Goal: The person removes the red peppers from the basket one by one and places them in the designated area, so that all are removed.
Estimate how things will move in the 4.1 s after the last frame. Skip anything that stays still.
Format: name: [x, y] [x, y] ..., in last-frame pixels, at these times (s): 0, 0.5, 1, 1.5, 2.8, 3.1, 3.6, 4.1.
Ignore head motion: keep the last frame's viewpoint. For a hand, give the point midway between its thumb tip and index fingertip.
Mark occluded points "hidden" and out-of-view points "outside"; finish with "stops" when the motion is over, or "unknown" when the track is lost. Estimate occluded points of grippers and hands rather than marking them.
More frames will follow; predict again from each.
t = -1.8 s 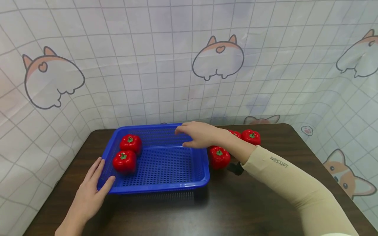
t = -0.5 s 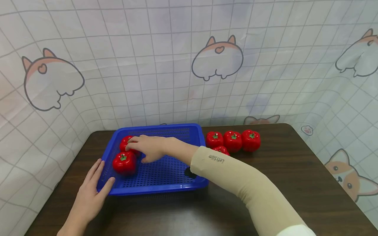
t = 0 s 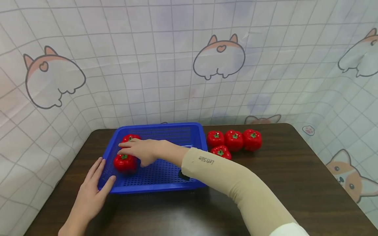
red bell pepper: [125, 163] [127, 162] [128, 164] [131, 166] [159, 162] [163, 159] [179, 150] [206, 139]
right hand: [133, 158] [133, 162] [129, 163] [130, 166] [156, 161] [162, 157] [178, 149] [202, 139]

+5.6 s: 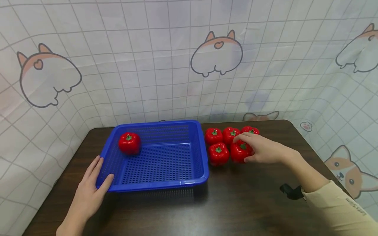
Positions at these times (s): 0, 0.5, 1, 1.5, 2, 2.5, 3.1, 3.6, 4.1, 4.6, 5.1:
red bell pepper: [129, 143] [129, 143] [129, 143] [129, 143] [129, 143] [129, 143] [129, 143] [129, 143] [128, 145] [135, 148] [143, 151]
right hand: [237, 151] [235, 153] [236, 152] [230, 143] [208, 133] [183, 133] [154, 138] [137, 141] [128, 146] [132, 147] [139, 150]

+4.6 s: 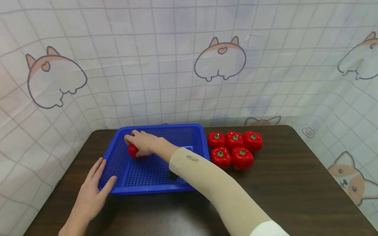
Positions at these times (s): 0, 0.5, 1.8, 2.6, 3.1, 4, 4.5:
red bell pepper: [138, 150] [146, 153] [172, 147] [199, 138] [221, 136] [261, 139] [264, 150]
right hand: [135, 150] [141, 152] [168, 148] [194, 140] [216, 137] [252, 140] [257, 148]

